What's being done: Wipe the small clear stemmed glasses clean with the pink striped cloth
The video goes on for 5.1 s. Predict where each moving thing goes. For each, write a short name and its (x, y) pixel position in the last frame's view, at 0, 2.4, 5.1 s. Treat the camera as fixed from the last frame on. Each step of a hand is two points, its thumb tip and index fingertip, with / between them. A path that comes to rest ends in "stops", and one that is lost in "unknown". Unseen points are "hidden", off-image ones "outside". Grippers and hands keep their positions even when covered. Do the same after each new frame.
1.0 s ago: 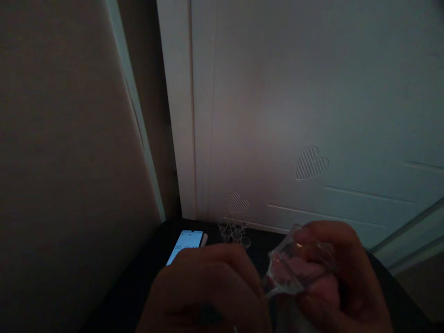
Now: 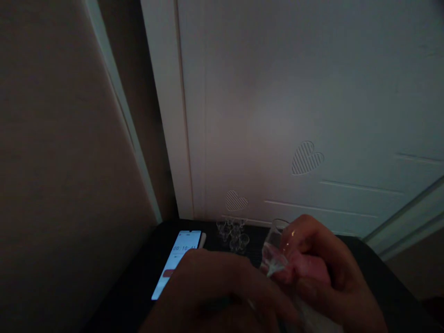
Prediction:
small clear stemmed glass: hidden (214, 232) (256, 246)
pink and white striped cloth: (305, 287) (293, 287) (300, 283)
right hand: (293, 289)/(290, 261) (292, 261)/(296, 254) (298, 240)/(291, 234)

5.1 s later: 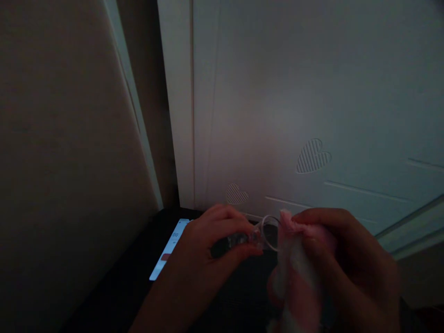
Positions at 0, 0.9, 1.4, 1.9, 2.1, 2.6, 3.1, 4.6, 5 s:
small clear stemmed glass: (255, 236) (249, 228) (252, 230) (257, 232) (262, 233) (263, 233) (261, 235) (247, 233) (244, 222)
pink and white striped cloth: (298, 273) (293, 278) (296, 279) (296, 282) (298, 282) (299, 281) (299, 288) (296, 281) (288, 289)
left hand: (261, 243)/(263, 243) (254, 237)/(250, 217) (256, 241)/(252, 222) (260, 238)/(259, 223) (262, 238)/(264, 225) (261, 237)/(262, 217) (259, 237)/(251, 233) (260, 232)/(253, 228) (250, 217)/(257, 213)
right hand: (300, 232)/(293, 226) (282, 249)/(278, 234) (284, 250)/(280, 235) (283, 250)/(278, 238) (284, 252)/(280, 239) (288, 247)/(280, 238) (285, 251)/(280, 241) (297, 246)/(298, 228) (268, 261)/(263, 251)

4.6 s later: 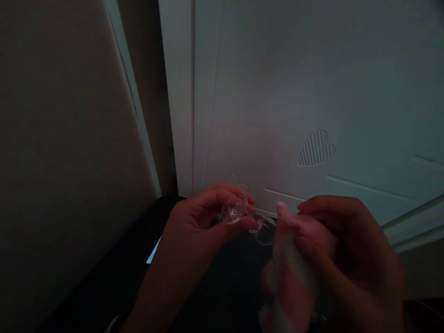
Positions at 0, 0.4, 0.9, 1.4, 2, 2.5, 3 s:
small clear stemmed glass: (246, 218) (243, 207) (259, 217) (260, 222) (236, 216) (245, 217) (255, 218)
pink and white striped cloth: (294, 268) (285, 276) (282, 271) (284, 275) (294, 274) (287, 274) (292, 273)
left hand: (259, 219)/(251, 214) (249, 202)/(256, 199) (254, 219)/(268, 224) (254, 220)/(263, 223) (250, 215)/(238, 212) (246, 210)/(240, 205) (256, 222)/(254, 208)
right hand: (297, 234)/(300, 215) (266, 248)/(261, 237) (279, 239)/(278, 224) (274, 242)/(268, 229) (285, 242)/(278, 227) (278, 241)/(273, 230) (287, 237)/(282, 225)

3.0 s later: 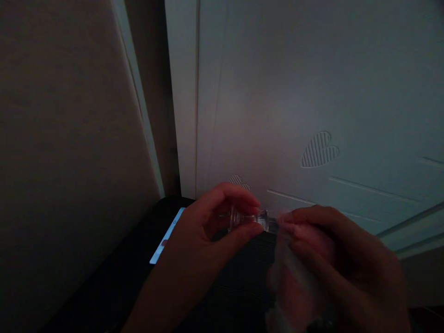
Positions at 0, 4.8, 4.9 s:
left hand: (260, 225)/(258, 210) (260, 228)/(251, 228) (266, 234)/(256, 231)

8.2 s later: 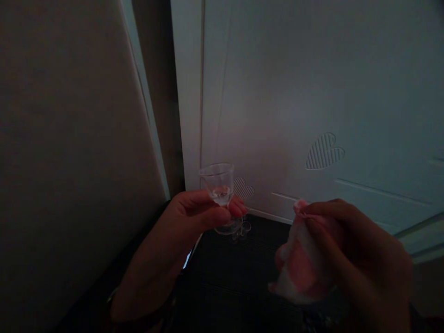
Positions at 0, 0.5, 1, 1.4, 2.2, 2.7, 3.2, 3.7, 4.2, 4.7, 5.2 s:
small clear stemmed glass: (221, 196) (239, 201) (236, 193) (231, 194) (241, 198) (242, 196) (252, 214) (270, 229) (266, 216) (268, 217) (273, 216)
pink and white striped cloth: (302, 259) (303, 260) (303, 260) (302, 259) (303, 260) (302, 259) (300, 259) (301, 274) (302, 276) (288, 272) (294, 278)
left hand: (233, 209)/(239, 213) (241, 213)/(243, 208) (241, 202)/(245, 203) (242, 204)/(240, 205) (245, 204)/(245, 205) (243, 198)/(255, 217) (266, 232)/(245, 227) (275, 240)/(281, 239) (267, 225)/(266, 217) (265, 222)/(267, 213) (268, 222)/(262, 217)
right hand: (313, 230)/(304, 217) (311, 231)/(303, 217) (309, 228)/(302, 215) (310, 230)/(301, 218) (308, 228)/(299, 216) (312, 231)/(303, 217) (310, 232)/(304, 215) (299, 244)/(290, 225) (298, 241)/(291, 223) (300, 237)/(292, 222) (293, 245)/(289, 231)

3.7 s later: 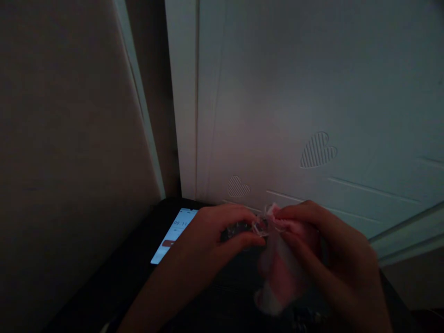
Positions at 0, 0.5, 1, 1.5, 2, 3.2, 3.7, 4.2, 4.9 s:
small clear stemmed glass: (259, 226) (255, 214) (256, 214) (258, 214) (225, 210) (258, 226) (254, 231) (248, 227) (231, 213)
pink and white striped cloth: (283, 265) (283, 267) (270, 263) (275, 268) (278, 266) (274, 265) (281, 260) (285, 255) (284, 257)
left hand: (263, 236)/(268, 235) (256, 222)/(255, 215) (253, 219)/(255, 211) (255, 219)/(248, 214) (239, 208)/(232, 212) (259, 230)/(259, 226) (253, 227)/(263, 226) (249, 225)/(266, 219) (240, 215)/(236, 211)
right hand: (283, 239)/(275, 222) (282, 236)/(275, 220) (283, 233)/(276, 219) (277, 240)/(274, 227) (282, 234)/(275, 227) (284, 242)/(268, 229) (287, 233)/(271, 219) (294, 229)/(282, 216) (296, 232)/(284, 216)

